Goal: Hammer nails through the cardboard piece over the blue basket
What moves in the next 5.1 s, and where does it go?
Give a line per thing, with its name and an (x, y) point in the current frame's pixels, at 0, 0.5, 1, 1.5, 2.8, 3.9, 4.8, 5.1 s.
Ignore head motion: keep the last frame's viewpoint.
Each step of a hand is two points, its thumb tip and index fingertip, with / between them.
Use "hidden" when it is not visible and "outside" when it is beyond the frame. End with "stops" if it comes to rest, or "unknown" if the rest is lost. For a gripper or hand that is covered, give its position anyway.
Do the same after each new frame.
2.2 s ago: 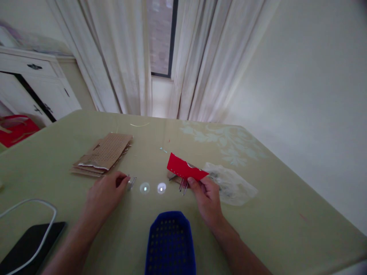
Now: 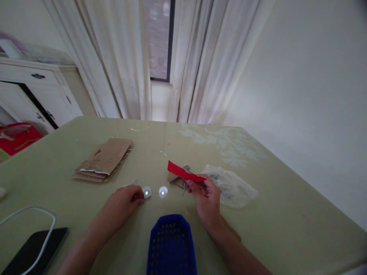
cardboard piece with holes and red back: (185, 173) (181, 182) (166, 198) (153, 233) (166, 241) (177, 229) (178, 239) (175, 238)
left hand: (140, 199)/(141, 201) (160, 189)/(163, 194) (154, 186)/(158, 189) (161, 213)/(160, 216) (125, 181)/(125, 186) (163, 201)/(171, 200) (160, 210)/(169, 206) (160, 211)/(169, 209)
right hand: (188, 179)/(189, 180) (185, 187)/(185, 186) (182, 197)/(177, 196) (174, 213)/(165, 218) (182, 213)/(173, 214) (181, 201)/(178, 191) (177, 207)/(183, 206) (175, 205)/(183, 206)

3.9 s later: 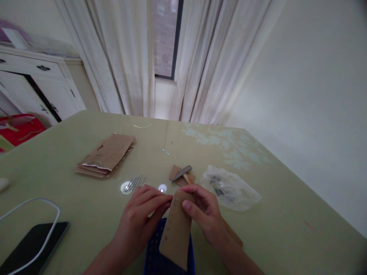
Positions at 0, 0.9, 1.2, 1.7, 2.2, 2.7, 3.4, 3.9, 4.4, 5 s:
cardboard piece with holes and red back: (177, 229) (178, 239) (176, 237) (175, 234) (179, 200) (177, 217) (173, 239) (171, 242) (173, 240) (174, 238)
wooden-handled hammer: (209, 204) (209, 204) (209, 204) (209, 204) (209, 204) (209, 204) (209, 204) (209, 204) (209, 204) (202, 196)
blue plastic basket: (163, 255) (163, 255) (163, 255) (163, 255) (163, 255) (163, 255) outside outside outside (176, 271)
left hand: (166, 201)/(174, 201) (162, 210)/(172, 206) (162, 211)/(172, 209) (169, 216)/(178, 218) (129, 178)/(128, 179) (143, 185)/(146, 187) (158, 226)/(160, 222) (141, 240)/(149, 220) unknown
right hand: (185, 203)/(181, 192) (180, 209)/(186, 208) (179, 207)/(186, 207) (176, 206)/(184, 210) (189, 187)/(188, 177) (186, 201)/(191, 200) (181, 219)/(187, 218) (179, 222)/(185, 220) (197, 199)/(193, 200) (191, 187)/(192, 181)

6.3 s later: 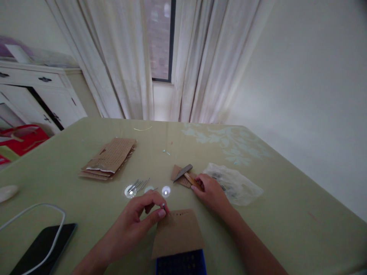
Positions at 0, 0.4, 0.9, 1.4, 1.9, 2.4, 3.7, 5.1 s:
wooden-handled hammer: (205, 196) (205, 196) (205, 196) (205, 197) (197, 187) (197, 187) (197, 187) (221, 215)
steel nail: (165, 208) (166, 209) (166, 210) (165, 210) (165, 208) (163, 208) (164, 214) (165, 216)
left hand: (163, 209)/(164, 215) (165, 210)/(165, 216) (164, 210)/(165, 217) (164, 208)/(165, 216) (163, 208)/(167, 212) (164, 209)/(167, 216) (164, 214)/(163, 222) (164, 217)/(165, 225)
right hand: (194, 187)/(195, 184) (194, 187)/(195, 184) (194, 187)/(195, 185) (194, 187)/(195, 184) (184, 205)/(187, 204) (180, 222)/(193, 216) (177, 217)/(190, 214) (214, 216)/(212, 221)

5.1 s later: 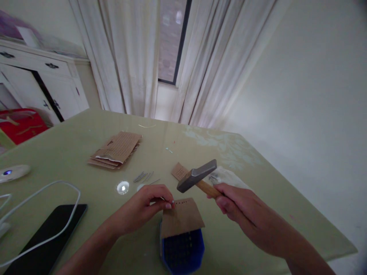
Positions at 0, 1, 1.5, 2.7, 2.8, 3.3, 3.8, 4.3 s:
wooden-handled hammer: (224, 199) (221, 210) (208, 219) (216, 200) stops
steel nail: hidden hidden hidden (148, 170) (159, 179) (170, 198) stops
left hand: (172, 202)/(172, 210) (170, 214)/(176, 208) (170, 215)/(177, 194) (147, 172)/(147, 171) (157, 178)/(158, 177) (171, 197)/(172, 203) stops
right hand: (217, 201)/(214, 207) (209, 209)/(204, 214) (201, 218)/(200, 224) (205, 177)/(196, 178) stops

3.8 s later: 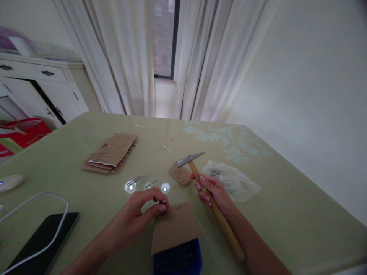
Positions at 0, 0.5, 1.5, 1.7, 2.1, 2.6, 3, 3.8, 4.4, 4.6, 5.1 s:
wooden-handled hammer: (213, 203) (213, 204) (224, 224) (214, 233) (215, 232) (213, 237) (217, 236) (215, 198) (214, 200) stops
steel nail: (165, 205) (165, 205) (169, 208) (167, 210) (169, 211) (167, 214) (167, 214) (167, 214) (167, 214) (167, 214) hidden
steel nail: hidden hidden hidden hidden hidden hidden hidden hidden (157, 180) (163, 198) (168, 204)
left hand: (165, 203)/(166, 210) (165, 204)/(166, 210) (166, 207)/(168, 214) (167, 208)/(169, 214) (167, 210)/(169, 218) (168, 212)/(169, 221) (167, 233)/(174, 208) (158, 193)/(162, 189) (154, 182)/(157, 183) (162, 195)/(164, 202) (168, 203)/(169, 209)
right hand: (201, 177)/(191, 178) (200, 177)/(191, 178) (209, 223)/(223, 248) (205, 232)/(223, 257) (202, 231)/(214, 254) (201, 235)/(213, 255) (203, 233)/(210, 253) (201, 173)/(195, 175) (203, 171)/(194, 172) (202, 173)/(193, 175) (201, 173)/(193, 175)

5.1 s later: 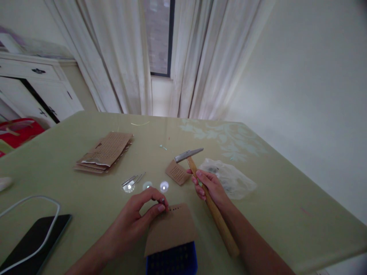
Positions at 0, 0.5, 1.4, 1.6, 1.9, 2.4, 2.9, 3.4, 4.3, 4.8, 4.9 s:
wooden-handled hammer: (209, 199) (208, 200) (208, 199) (208, 200) (208, 199) (222, 217) (223, 245) (214, 251) (215, 244) (206, 197) (207, 202)
steel nail: (163, 203) (163, 204) (164, 204) (164, 204) (164, 204) (169, 204) (171, 208) (168, 213) stops
left hand: (163, 202)/(164, 209) (163, 203)/(165, 211) (163, 204)/(165, 211) (164, 204)/(165, 211) (164, 204)/(165, 210) (165, 206)/(168, 213) (165, 209)/(172, 216) (165, 213)/(171, 221) (165, 236)/(172, 207) (157, 248)/(172, 204) (156, 253)/(172, 205)
right hand: (197, 171)/(189, 174) (195, 172)/(187, 174) (195, 173)/(186, 175) (195, 173)/(187, 174) (195, 173)/(187, 175) (203, 201)/(207, 217) (201, 238)/(220, 270) (199, 243)/(215, 271) (195, 235)/(207, 258) (191, 169)/(186, 173) (191, 171)/(187, 175)

